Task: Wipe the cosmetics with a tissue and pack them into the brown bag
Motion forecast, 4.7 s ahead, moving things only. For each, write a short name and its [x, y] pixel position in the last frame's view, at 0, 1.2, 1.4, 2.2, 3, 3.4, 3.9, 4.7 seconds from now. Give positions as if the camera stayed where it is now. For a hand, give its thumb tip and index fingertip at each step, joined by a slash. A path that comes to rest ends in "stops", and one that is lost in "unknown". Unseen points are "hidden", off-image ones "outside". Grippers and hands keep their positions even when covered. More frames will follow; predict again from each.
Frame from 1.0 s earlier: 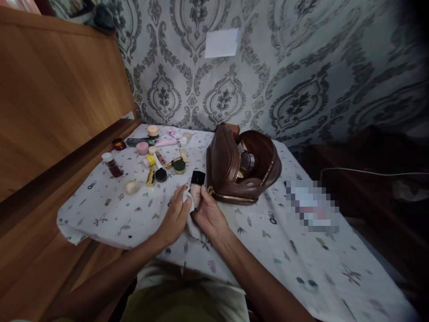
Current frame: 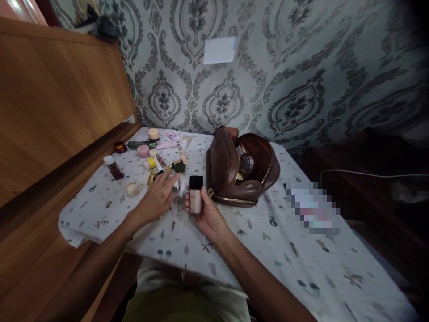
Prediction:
foundation bottle with black cap: [196, 194] [192, 201] [192, 199] [206, 193] [245, 182] [274, 149] [260, 162] hidden
left hand: [172, 189]/[181, 175] [192, 184]/[191, 188] [195, 187]/[193, 186] [211, 192]/[205, 174] [226, 193]/[222, 165] [200, 190]/[204, 191] [200, 195]/[203, 200] [203, 198]/[203, 207]
right hand: [200, 184]/[189, 188] [196, 186]/[186, 201] [198, 184]/[187, 199] [220, 182]/[200, 184] [243, 183]/[246, 163] [269, 152]/[273, 138] [256, 170]/[258, 154] [260, 164]/[256, 160]

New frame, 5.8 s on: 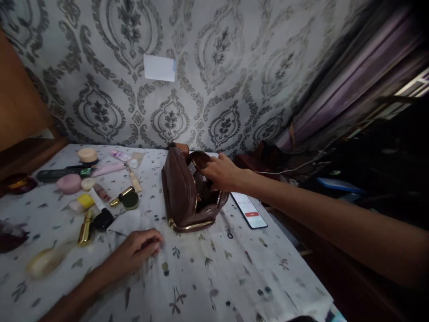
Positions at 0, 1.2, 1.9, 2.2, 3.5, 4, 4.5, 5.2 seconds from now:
white tissue: [125, 223] [125, 223] [125, 223] [125, 223] [125, 223] [125, 223] [125, 231] [125, 243]
dark red bottle with white cap: [9, 237] [9, 237] [9, 237] [9, 237] hidden hidden [115, 223] [156, 221]
left hand: [161, 245]/[163, 248] [137, 225]/[138, 221] [132, 224]/[136, 223] [134, 223]/[135, 224] unknown
right hand: [212, 187]/[207, 177] [137, 211]/[142, 224] [141, 211]/[140, 226] [141, 211]/[140, 226] [143, 212]/[138, 226] [144, 214]/[140, 228] [112, 268]/[123, 214] [148, 239]/[148, 230]

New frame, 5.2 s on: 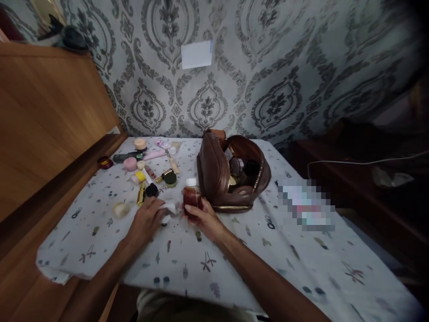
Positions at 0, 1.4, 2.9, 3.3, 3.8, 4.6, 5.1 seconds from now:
white tissue: [168, 208] [194, 197] [198, 212] [187, 201] [188, 198] [197, 217] [184, 224]
dark red bottle with white cap: [192, 200] [198, 204] [192, 196] [194, 208] [194, 209] [191, 197] [190, 205]
left hand: [163, 206]/[166, 207] [194, 215]/[191, 198] [188, 226]/[196, 204] [181, 215]/[185, 193] [184, 218]/[188, 194] [185, 231]/[191, 208] [191, 219]/[187, 206]
right hand: [185, 205]/[185, 201] [202, 190]/[191, 190] [197, 193]/[191, 197] [199, 190]/[191, 191] [194, 194]/[190, 194] [196, 193]/[192, 194] [196, 194]/[189, 191]

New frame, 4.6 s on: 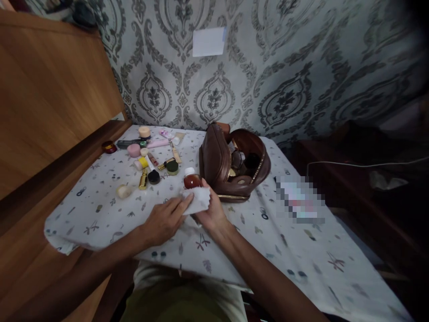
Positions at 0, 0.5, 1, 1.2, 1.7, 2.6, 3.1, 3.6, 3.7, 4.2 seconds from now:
white tissue: [197, 200] [184, 206] [189, 181] [222, 164] [257, 213] [253, 214] [252, 217] [249, 216] [249, 214] [241, 166]
dark red bottle with white cap: [192, 183] [191, 189] [206, 179] [249, 160] [256, 158] [245, 172] [249, 171] [252, 170] stops
left hand: [185, 212]/[192, 191] [191, 202]/[187, 191] [199, 185]/[197, 179] [229, 177]/[230, 184] [230, 209]/[237, 205] [227, 211]/[236, 205] [225, 213]/[236, 205] [222, 213]/[235, 204] [222, 212]/[233, 205] [232, 153]/[237, 161]
right hand: [198, 179]/[193, 180] [198, 178]/[191, 177] [224, 169]/[223, 152] [268, 140]/[268, 131] [255, 153]/[260, 150] [251, 172]/[248, 168] [242, 175]/[243, 174] [246, 192]/[247, 191] [250, 197]/[248, 197] [252, 200]/[240, 194]

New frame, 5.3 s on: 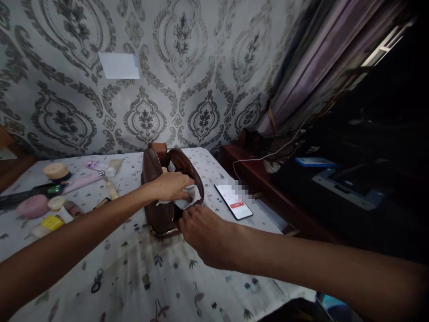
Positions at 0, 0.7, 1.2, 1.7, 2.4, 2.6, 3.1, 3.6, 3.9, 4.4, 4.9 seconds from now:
white tissue: [189, 197] [191, 192] [141, 221] [142, 246] [140, 249] [140, 250] [141, 250] [141, 250] [142, 248] [133, 240] [122, 232]
left hand: [188, 196]/[189, 191] [184, 183]/[188, 183] [130, 219]/[141, 213] [131, 241]/[143, 235] [130, 245]/[142, 238] [131, 244]/[141, 238] [131, 246]/[141, 239] [131, 247]/[141, 236] [132, 245]/[144, 238] [126, 239]/[135, 235] [114, 231]/[122, 228]
right hand: [195, 244]/[189, 228] [200, 239]/[188, 227] [197, 230]/[181, 213] [189, 231]/[185, 200] [193, 225]/[182, 199] [193, 227]/[182, 200] [179, 238]/[181, 217] [179, 240]/[181, 217] [179, 236]/[178, 216] [170, 260]/[163, 235] [102, 318]/[112, 309]

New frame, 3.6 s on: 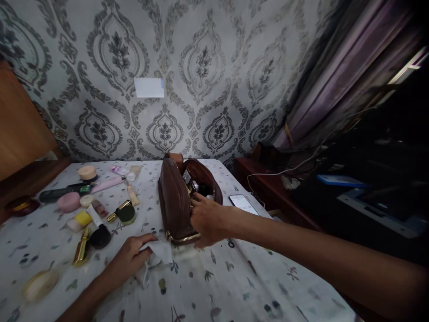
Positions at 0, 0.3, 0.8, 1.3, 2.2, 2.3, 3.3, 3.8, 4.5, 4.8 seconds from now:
white tissue: [158, 254] [159, 251] [152, 242] [143, 233] [149, 240] [146, 240] [91, 212] [139, 224] [138, 245] [139, 250]
small pale bottle with yellow cap: [79, 221] [79, 221] [79, 221] [79, 221] [79, 221] [79, 221] [109, 218] [126, 217] [146, 258] [148, 253]
left hand: [149, 249]/[158, 240] [151, 247]/[160, 242] [146, 240]/[153, 237] [136, 230]/[142, 229] [140, 244]/[144, 237] [139, 242]/[142, 234] [85, 219]/[81, 212] [128, 232]/[129, 211] [130, 236]/[139, 221] [144, 248]/[151, 231]
right hand: [196, 248]/[198, 225] [196, 244]/[194, 224] [191, 264]/[183, 239] [125, 313]/[132, 306] [127, 284]/[119, 292] [127, 284]/[118, 293] [126, 285]/[118, 293] [135, 245]/[130, 237] [141, 240]/[138, 244] [151, 231]/[145, 239]

